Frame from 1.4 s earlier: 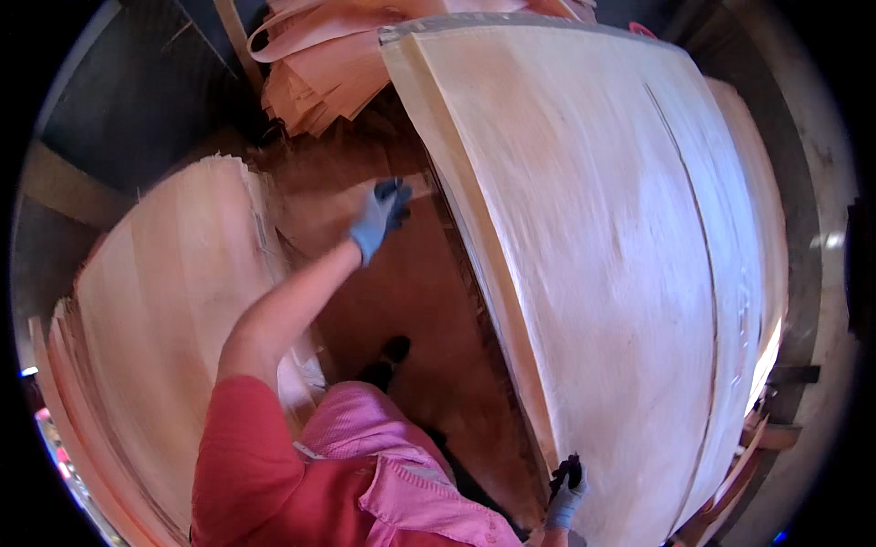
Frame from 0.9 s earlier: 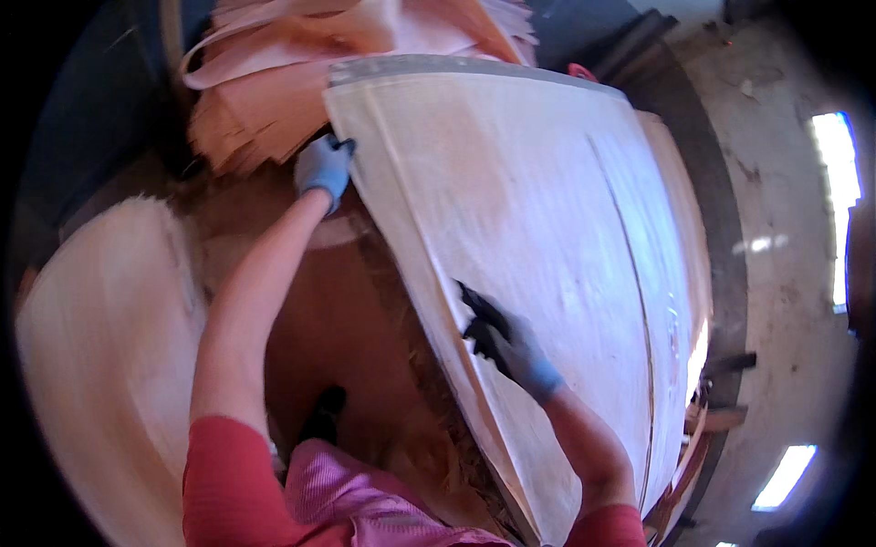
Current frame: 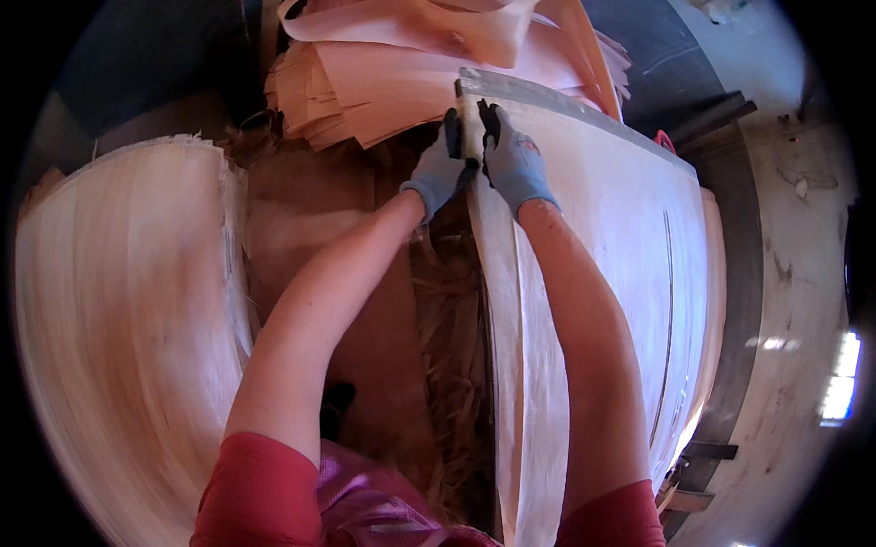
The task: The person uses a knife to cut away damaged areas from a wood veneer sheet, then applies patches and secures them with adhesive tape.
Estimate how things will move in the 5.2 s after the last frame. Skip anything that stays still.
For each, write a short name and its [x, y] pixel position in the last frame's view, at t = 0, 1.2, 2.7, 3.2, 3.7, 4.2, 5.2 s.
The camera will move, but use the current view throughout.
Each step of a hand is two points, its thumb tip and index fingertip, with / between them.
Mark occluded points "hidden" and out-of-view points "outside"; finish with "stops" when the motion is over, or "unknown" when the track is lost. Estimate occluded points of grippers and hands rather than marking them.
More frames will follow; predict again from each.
small dark utility knife: [486, 115] [494, 317] outside [513, 493] [508, 467] [511, 469] outside
large pale wood veneer sheet: [589, 280] [588, 315] outside stops
left hand: [473, 162]/[449, 110] [467, 156]/[448, 159] [482, 537]/[474, 533] [491, 539]/[484, 534] stops
right hand: [488, 138]/[494, 111] [497, 358]/[505, 309] outside [513, 506]/[526, 490] [512, 481]/[513, 465] [512, 482]/[517, 466] outside

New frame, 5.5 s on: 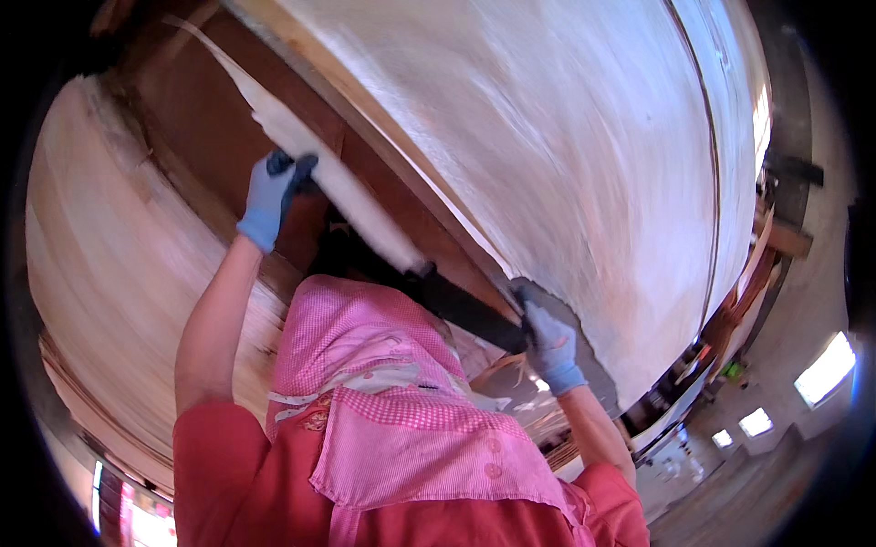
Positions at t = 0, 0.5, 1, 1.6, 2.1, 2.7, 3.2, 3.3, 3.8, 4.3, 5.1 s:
small dark utility knife: [520, 297] [631, 230] [622, 230] [521, 418] [501, 426] [516, 426] [497, 439] [499, 440] [530, 442] [555, 437] [580, 429]
left hand: [315, 162]/[315, 160] [465, 293]/[492, 268] [522, 231]/[556, 194] [541, 227]/[574, 199] [608, 379]/[626, 377] [604, 375]/[623, 370] [625, 400]/[637, 393] stops
right hand: [534, 321]/[527, 288] [615, 242]/[639, 230] [601, 252]/[629, 239] [518, 419]/[519, 406] [501, 427]/[504, 419] [515, 428]/[518, 422] [500, 437]/[497, 434] [501, 439]/[498, 435] [532, 442]/[530, 440] [555, 438]/[556, 434] [580, 428]/[578, 425]

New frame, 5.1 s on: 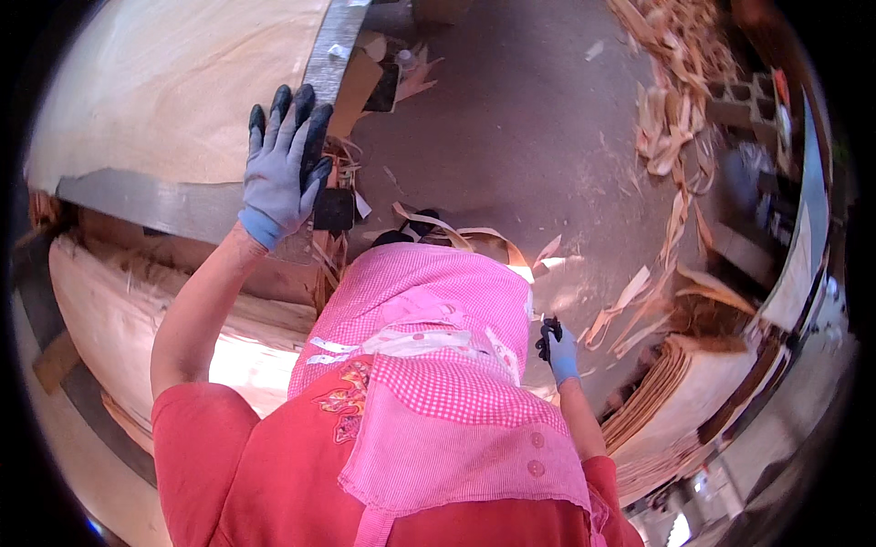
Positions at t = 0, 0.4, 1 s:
small dark utility knife: [549, 330] [537, 181] [209, 121]
left hand: [320, 158]/[324, 101] [325, 163]/[319, 104] [386, 314]/[374, 290]
right hand: [544, 326]/[544, 320] [537, 190]/[528, 168] [209, 116]/[182, 118]

